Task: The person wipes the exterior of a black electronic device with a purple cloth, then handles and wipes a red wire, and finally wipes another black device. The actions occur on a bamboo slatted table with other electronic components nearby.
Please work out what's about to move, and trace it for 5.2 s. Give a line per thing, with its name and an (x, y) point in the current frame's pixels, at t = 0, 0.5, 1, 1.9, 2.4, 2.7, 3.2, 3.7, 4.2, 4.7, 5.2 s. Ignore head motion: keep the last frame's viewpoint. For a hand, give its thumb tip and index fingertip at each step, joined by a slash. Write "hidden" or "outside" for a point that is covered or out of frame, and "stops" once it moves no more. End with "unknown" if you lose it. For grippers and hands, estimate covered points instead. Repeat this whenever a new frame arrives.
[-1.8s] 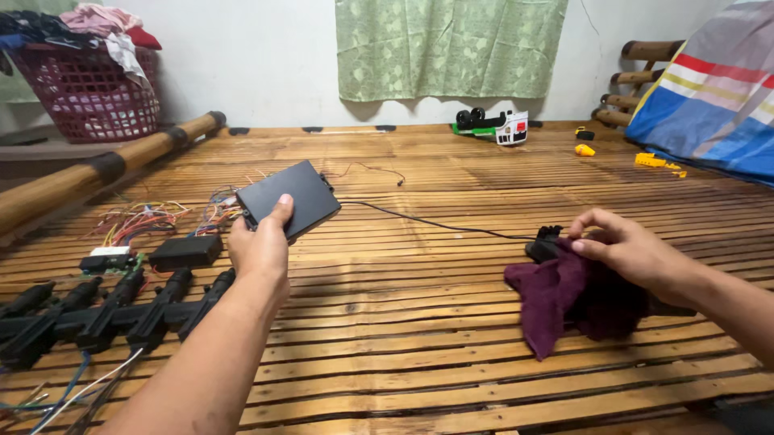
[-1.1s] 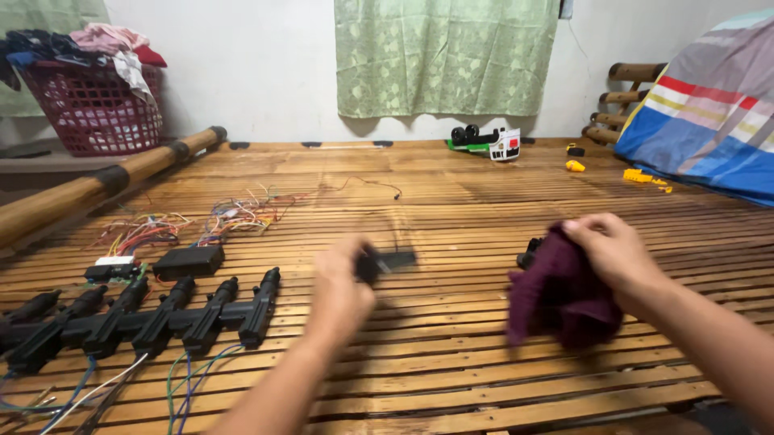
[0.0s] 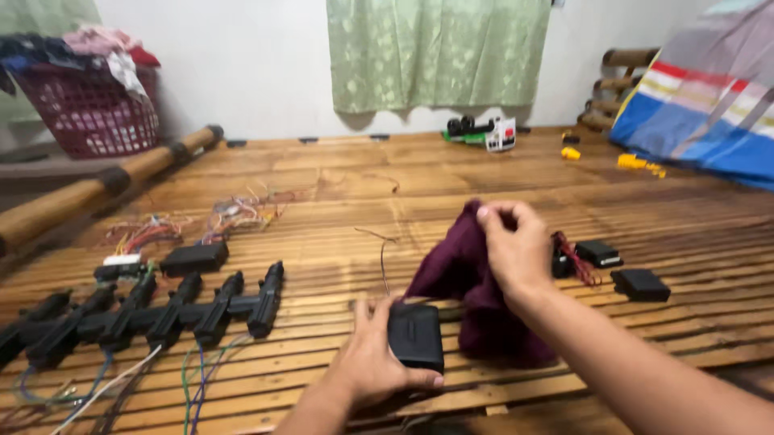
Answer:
black control box with antenna wire: (415, 336) (400, 323) (392, 317) (392, 303) (398, 300) (396, 301) (395, 300) (392, 302) stops
purple cloth: (481, 290) (485, 326) (471, 314) (468, 304) (481, 319) (464, 306) (488, 319) (471, 303) (473, 307) (478, 317) (459, 296)
left hand: (441, 387)/(394, 298) (419, 364)/(378, 286) (422, 352)/(381, 295) (415, 336)/(379, 284) (415, 335)/(370, 284) (414, 337)/(376, 294) (411, 336)/(374, 291) (411, 338)/(374, 295) (409, 338)/(374, 295) (405, 336)/(369, 284) (412, 336)/(379, 290)
right hand: (485, 208)/(487, 212) (407, 336)/(406, 310) (401, 302)/(398, 294) (390, 282)/(394, 281) (406, 312)/(409, 307) (400, 285)/(404, 281) (404, 304)/(406, 296) (394, 286)/(400, 283) (395, 288)/(401, 285) (400, 300)/(403, 294) (381, 278)/(386, 276)

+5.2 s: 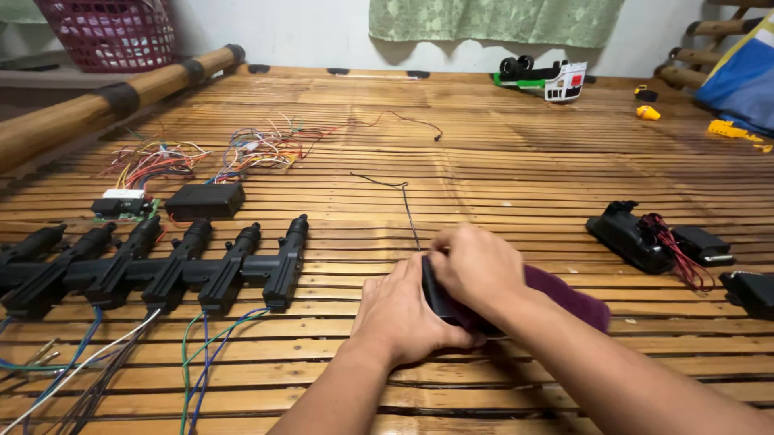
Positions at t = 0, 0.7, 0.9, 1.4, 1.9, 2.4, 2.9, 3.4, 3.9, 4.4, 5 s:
black control box with antenna wire: (443, 294) (442, 297) (450, 292) (460, 293) (460, 292) (458, 291) (451, 292) (462, 293) (442, 305) (463, 293) (443, 298)
purple cloth: (541, 292) (535, 289) (526, 302) (541, 345) (539, 324) (540, 314) (514, 311) (557, 320) (539, 295) (562, 321) (527, 317)
left hand: (478, 346)/(430, 271) (481, 346)/(424, 269) (481, 346)/(420, 266) (484, 352)/(420, 269) (484, 349)/(413, 256) (481, 345)/(414, 257) (479, 345)/(423, 267) (483, 345)/(422, 270) (478, 346)/(430, 267) (483, 346)/(416, 259) (476, 346)/(430, 274)
right hand: (433, 255)/(437, 252) (437, 254)/(437, 250) (443, 255)/(447, 250) (483, 291)/(491, 284) (474, 268)/(478, 263) (471, 269)/(472, 264) (441, 270)/(442, 262) (492, 275)/(493, 266) (425, 280)/(422, 269) (494, 275)/(498, 268) (433, 284)/(433, 271)

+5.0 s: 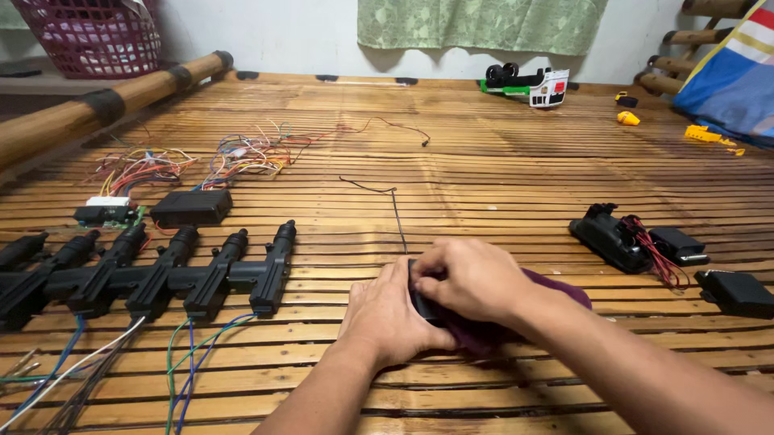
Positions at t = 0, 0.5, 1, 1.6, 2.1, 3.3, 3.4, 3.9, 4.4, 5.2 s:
black control box with antenna wire: (428, 300) (447, 295) (436, 292) (444, 293) (439, 292) (431, 293) (428, 298) (444, 294) stops
purple cloth: (508, 317) (547, 324) (523, 333) (542, 348) (526, 333) (505, 322) (506, 318) (536, 324) (513, 315) (518, 309)
left hand: (460, 346)/(416, 277) (464, 348)/(404, 268) (460, 348)/(406, 274) (468, 347)/(404, 264) (466, 348)/(402, 265) (461, 346)/(406, 275) (459, 347)/(413, 277) (465, 348)/(399, 262) stops
right hand: (418, 286)/(418, 274) (483, 281)/(485, 274) (445, 294)/(441, 282) (478, 305)/(481, 294) (451, 294)/(451, 281) (438, 285)/(434, 273) (422, 286)/(420, 276) (475, 288)/(471, 275) (446, 276)/(448, 269) (450, 270)/(453, 266)

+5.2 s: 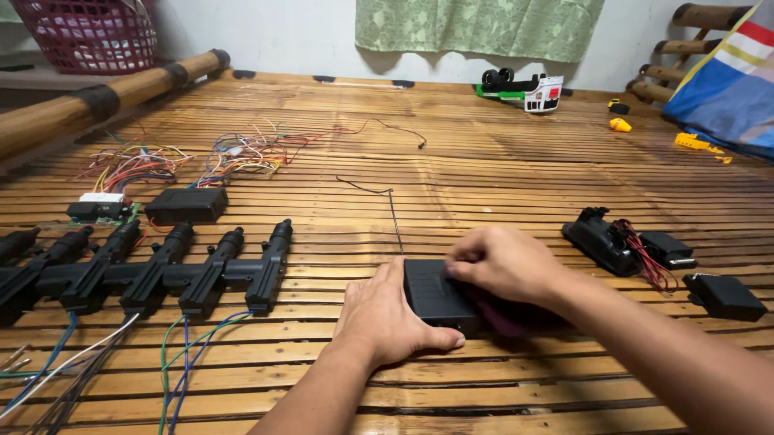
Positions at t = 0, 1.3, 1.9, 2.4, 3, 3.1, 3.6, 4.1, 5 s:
purple cloth: (514, 311) (473, 304) (527, 314) (548, 329) (537, 318) (546, 326) (528, 303) (555, 335) (539, 353)
left hand: (458, 345)/(395, 263) (459, 346)/(406, 264) (464, 348)/(402, 267) (446, 326)/(405, 263) (449, 348)/(406, 279) (449, 345)/(406, 275) (454, 349)/(404, 281) (452, 340)/(408, 274) (455, 347)/(392, 265)
right hand: (448, 271)/(450, 267) (409, 265)/(406, 257) (479, 272)/(480, 271) (434, 316)/(438, 301) (437, 277)/(443, 278) (443, 289)/(447, 288) (434, 258)/(439, 263) (449, 294)/(454, 294) (493, 290)/(497, 292)

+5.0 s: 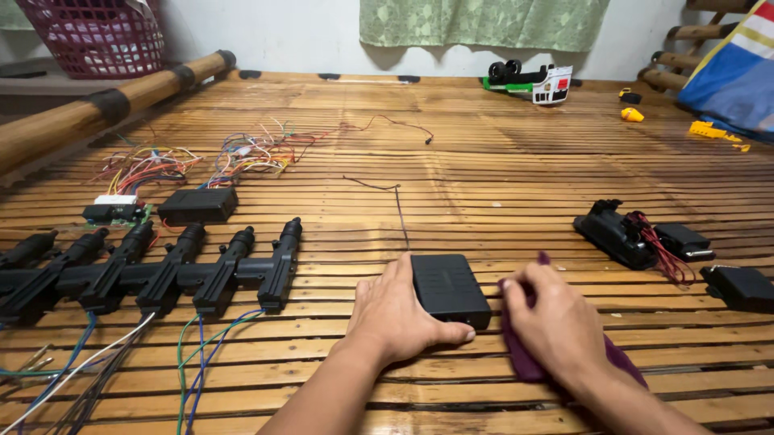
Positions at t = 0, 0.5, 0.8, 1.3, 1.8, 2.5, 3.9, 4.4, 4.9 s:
black control box with antenna wire: (450, 289) (439, 261) (423, 230) (342, 193) (297, 187) (283, 188) (278, 194) stops
purple cloth: (550, 344) (552, 331) (569, 324) stops
left hand: (466, 338)/(402, 258) (469, 299)/(402, 233) (423, 267)/(422, 229) (333, 210)/(337, 194) (302, 204)/(287, 186) (292, 206)/(275, 191) (320, 194)/(304, 172) (478, 277)/(453, 253) (478, 282)/(456, 258)
right hand: (504, 281)/(508, 284) (501, 278)/(507, 280) (501, 274)/(507, 277) (500, 273)/(507, 275) (494, 270)/(502, 270) (493, 272)/(502, 273) (496, 273)/(503, 274) (492, 283)/(500, 276) (537, 287)/(531, 274)

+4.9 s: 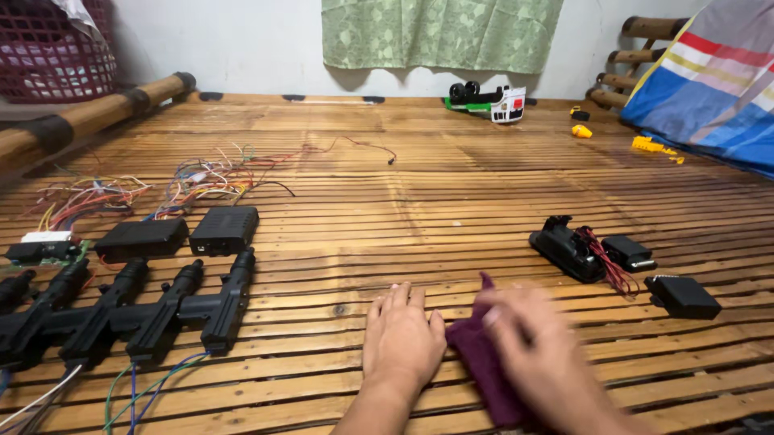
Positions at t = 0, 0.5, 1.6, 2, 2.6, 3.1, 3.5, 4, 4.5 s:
bundled red and black wire: (607, 261) (592, 250) (397, 316) (414, 317) (421, 318) (425, 316) (426, 313) (415, 322) (433, 306)
left hand: (438, 313)/(417, 289) (440, 315)/(416, 290) (396, 296)/(412, 293) (414, 318)/(424, 331) (420, 323)/(424, 317) (418, 326)/(427, 315) (419, 327)/(425, 316) (413, 318)/(421, 306) (423, 303)/(433, 324)
right hand: (495, 318)/(489, 305) (605, 279)/(602, 270) (435, 349)/(413, 339) (434, 322)/(423, 314) (429, 325)/(419, 329) (431, 322)/(422, 328) (427, 321)/(421, 331) (429, 316)/(426, 341) (437, 310)/(442, 330)

